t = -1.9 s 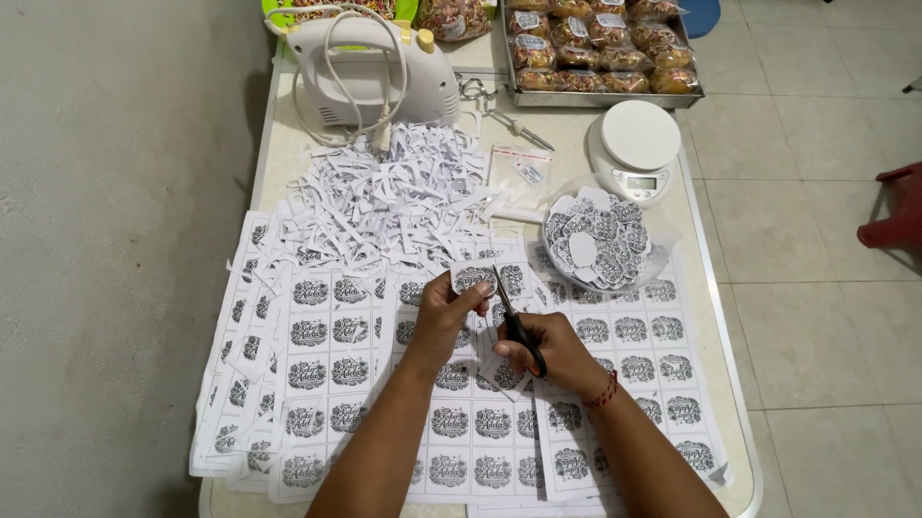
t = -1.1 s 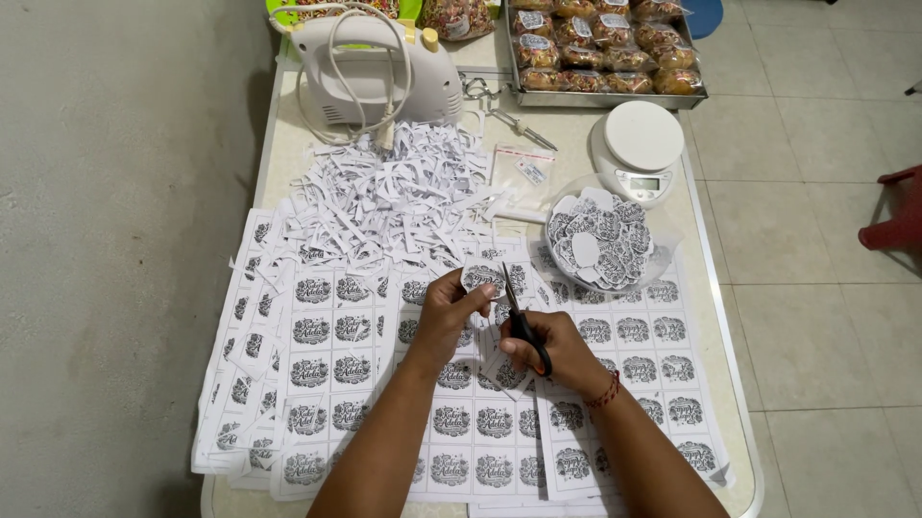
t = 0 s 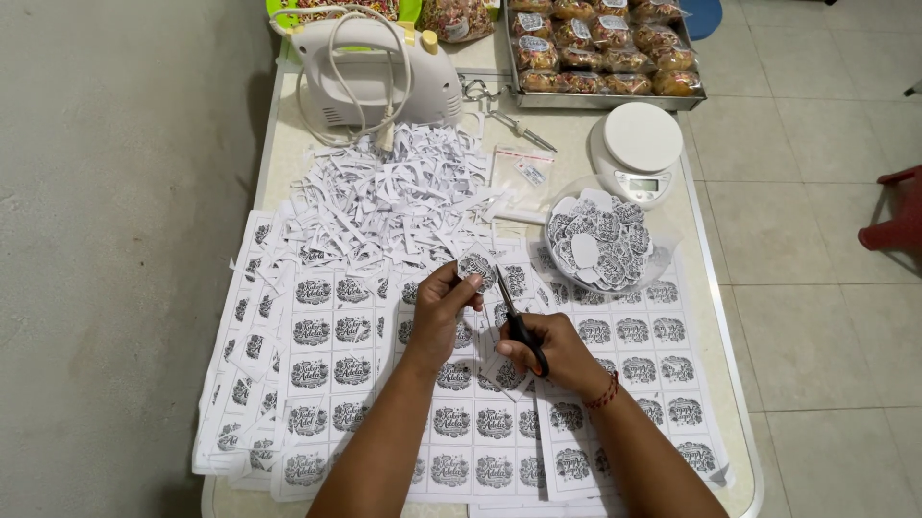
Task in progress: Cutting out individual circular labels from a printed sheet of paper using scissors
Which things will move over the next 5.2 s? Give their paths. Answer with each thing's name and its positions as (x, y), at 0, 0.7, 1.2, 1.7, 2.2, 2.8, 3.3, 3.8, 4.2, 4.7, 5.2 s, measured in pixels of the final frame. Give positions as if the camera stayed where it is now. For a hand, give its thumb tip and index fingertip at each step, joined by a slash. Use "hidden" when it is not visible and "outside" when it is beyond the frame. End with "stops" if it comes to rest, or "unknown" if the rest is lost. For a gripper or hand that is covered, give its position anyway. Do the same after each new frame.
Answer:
printed paper label with rounded outline: (477, 272) (480, 282) (480, 288) (484, 293) (482, 294) (487, 297) (484, 295) (480, 291) stops
left hand: (477, 279)/(475, 283) (483, 285)/(485, 278) (484, 288)/(484, 274) (491, 289)/(491, 287) (494, 284)/(490, 287) (492, 286)/(495, 289) (491, 285)/(488, 294) (487, 283)/(484, 285) (481, 279)/(481, 287) (488, 277)/(490, 287) (496, 285)/(492, 293)

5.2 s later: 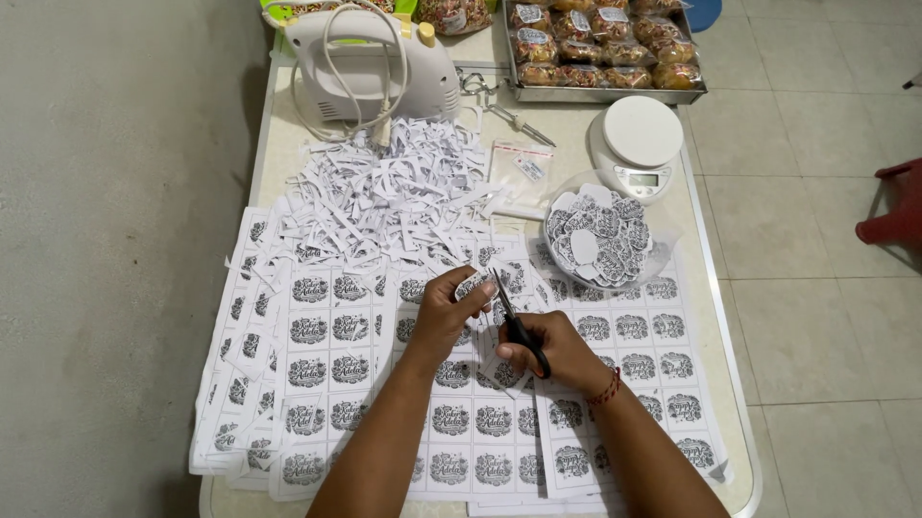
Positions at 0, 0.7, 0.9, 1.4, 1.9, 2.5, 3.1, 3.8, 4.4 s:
black scissors with orange-lined handles: (513, 321) (513, 319) (513, 319) (513, 320) (513, 318) (540, 304) (590, 290) (569, 294) (544, 305)
printed paper label with rounded outline: (475, 286) (472, 282) (470, 280) (474, 285) (471, 285) (468, 290) (579, 233) hidden hidden
white paper offcut strip: hidden hidden hidden hidden hidden (489, 298) (477, 292) (484, 283) (461, 249)
left hand: (492, 284)/(488, 292) (483, 282)/(482, 281) (481, 279)/(480, 276) (489, 288)/(485, 288) (483, 283)/(482, 281) (463, 274)/(499, 264) (482, 292)/(495, 272) (483, 288)/(492, 268) (453, 249)/(466, 239)
right hand: (494, 350)/(508, 356) (496, 350)/(504, 354) (496, 349)/(503, 355) (495, 349)/(504, 355) (497, 346)/(501, 351) (517, 329)/(507, 301) (594, 278)/(569, 249) (536, 296)/(533, 273) (509, 307)/(510, 291)

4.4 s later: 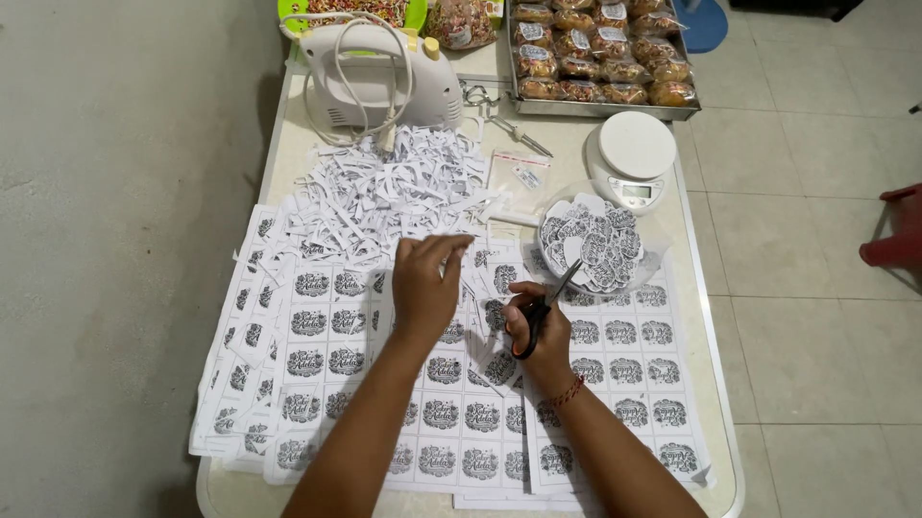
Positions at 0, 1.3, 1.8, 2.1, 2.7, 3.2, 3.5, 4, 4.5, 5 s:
black scissors with orange-lined handles: (543, 305) (571, 303) (564, 304) (558, 306) (538, 309) (534, 312) (527, 314) (533, 296) (547, 300) (523, 317)
rectangular printed paper label: (504, 278) (504, 278) (498, 295) (496, 293) (485, 296) (481, 279) (461, 268) (465, 271) (477, 296) (457, 275)
left hand: (456, 247)/(470, 238) (496, 309)/(496, 277) (495, 306)/(493, 282) (489, 292)/(484, 274) (483, 291)/(468, 253) (491, 291)/(489, 283) (470, 274)/(469, 269) (482, 278)/(479, 274) (497, 309)/(492, 306) (473, 292)/(470, 304)
right hand: (509, 305)/(511, 291) (558, 293)/(543, 289) (547, 300)/(532, 296) (538, 298)/(534, 285) (507, 315)/(501, 301) (506, 318)/(496, 301) (495, 324)/(494, 303) (502, 312)/(509, 286) (509, 314)/(520, 287) (502, 337)/(499, 334)

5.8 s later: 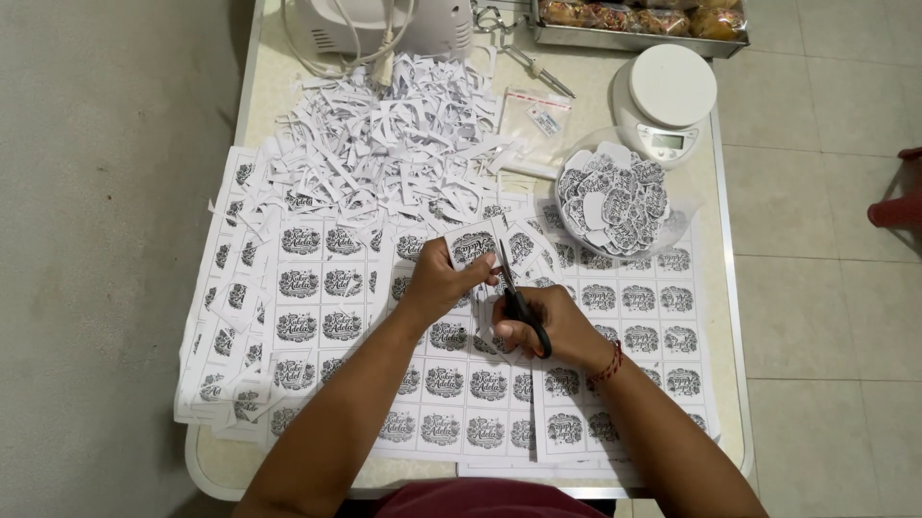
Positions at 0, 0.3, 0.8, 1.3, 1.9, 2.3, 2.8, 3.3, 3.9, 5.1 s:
black scissors with orange-lined handles: (513, 299) (513, 299) (513, 297) (511, 295) (512, 289) (512, 287) (513, 285) (515, 286) (573, 267) (537, 281)
rectangular printed paper label: (473, 249) (473, 250) (472, 248) (469, 247) (476, 256) (479, 256) (472, 241) (430, 209) (492, 264) (474, 251)
left hand: (479, 262)/(479, 271) (485, 262)/(483, 273) (481, 261)/(480, 272) (482, 243)/(489, 258) (485, 258)/(485, 271) (489, 251)/(495, 247) (487, 237)/(492, 245) (431, 202)/(443, 180) (502, 279)/(504, 261) (487, 268)/(482, 265)
right hand: (494, 328)/(498, 328) (492, 328)/(496, 328) (492, 323)/(503, 331) (491, 320)/(500, 324) (490, 315)/(502, 319) (490, 315)/(502, 321) (492, 312)/(502, 320) (494, 311)/(496, 313) (521, 278)/(541, 246) (503, 300)/(504, 275)

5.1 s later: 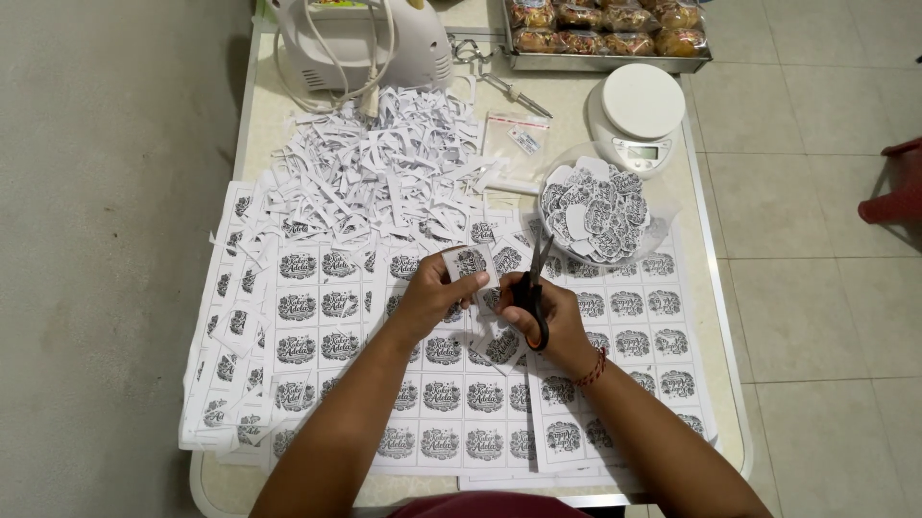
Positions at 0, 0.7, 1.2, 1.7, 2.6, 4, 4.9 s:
black scissors with orange-lined handles: (530, 291) (492, 339) (511, 287) (495, 296) (493, 293) (494, 288) (498, 285)
rectangular printed paper label: (468, 265) (466, 303) (447, 236) (452, 243) (451, 245) (459, 260) (409, 227)
left hand: (482, 280)/(477, 278) (474, 322)/(484, 315) (461, 244)/(461, 246) (472, 250)/(464, 263) (472, 250)/(462, 264) (469, 249)/(469, 251) (420, 224)/(410, 199)
right hand: (499, 310)/(499, 287) (475, 374)/(488, 298) (499, 320)/(494, 287) (492, 328)/(480, 305) (489, 327)/(477, 303) (489, 324)/(480, 296) (493, 317)/(487, 297)

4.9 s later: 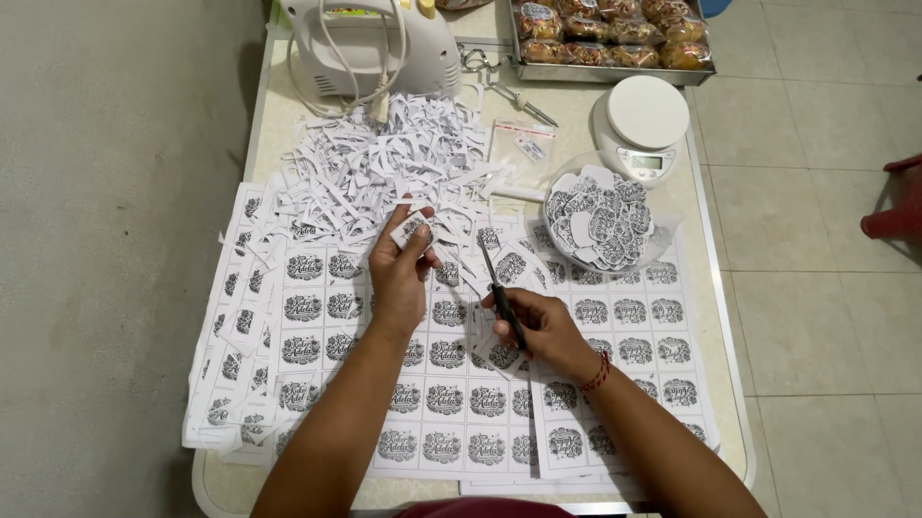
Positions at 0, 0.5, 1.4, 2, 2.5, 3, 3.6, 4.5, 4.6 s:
black scissors with orange-lined handles: (498, 292) (499, 292) (544, 283) (531, 287) (525, 289) (562, 265) (530, 280) (518, 288) (506, 299)
rectangular printed paper label: (412, 233) (437, 253) (470, 278) (483, 295) (483, 298) (499, 281) (477, 269) (472, 281) (467, 276)
left hand: (423, 230)/(414, 206) (444, 242)/(420, 205) (480, 275)/(477, 215) (489, 306)/(498, 242) (493, 299)/(498, 237) (504, 301)/(507, 278) (484, 277)/(484, 284) (483, 276)/(483, 285) (477, 272)/(475, 278)
right hand: (494, 324)/(488, 305) (494, 324)/(487, 305) (506, 303)/(522, 269) (505, 298)/(521, 272) (507, 299)/(520, 272) (525, 283)/(546, 262) (501, 306)/(510, 283) (500, 315)/(496, 298) (499, 329)/(487, 313)

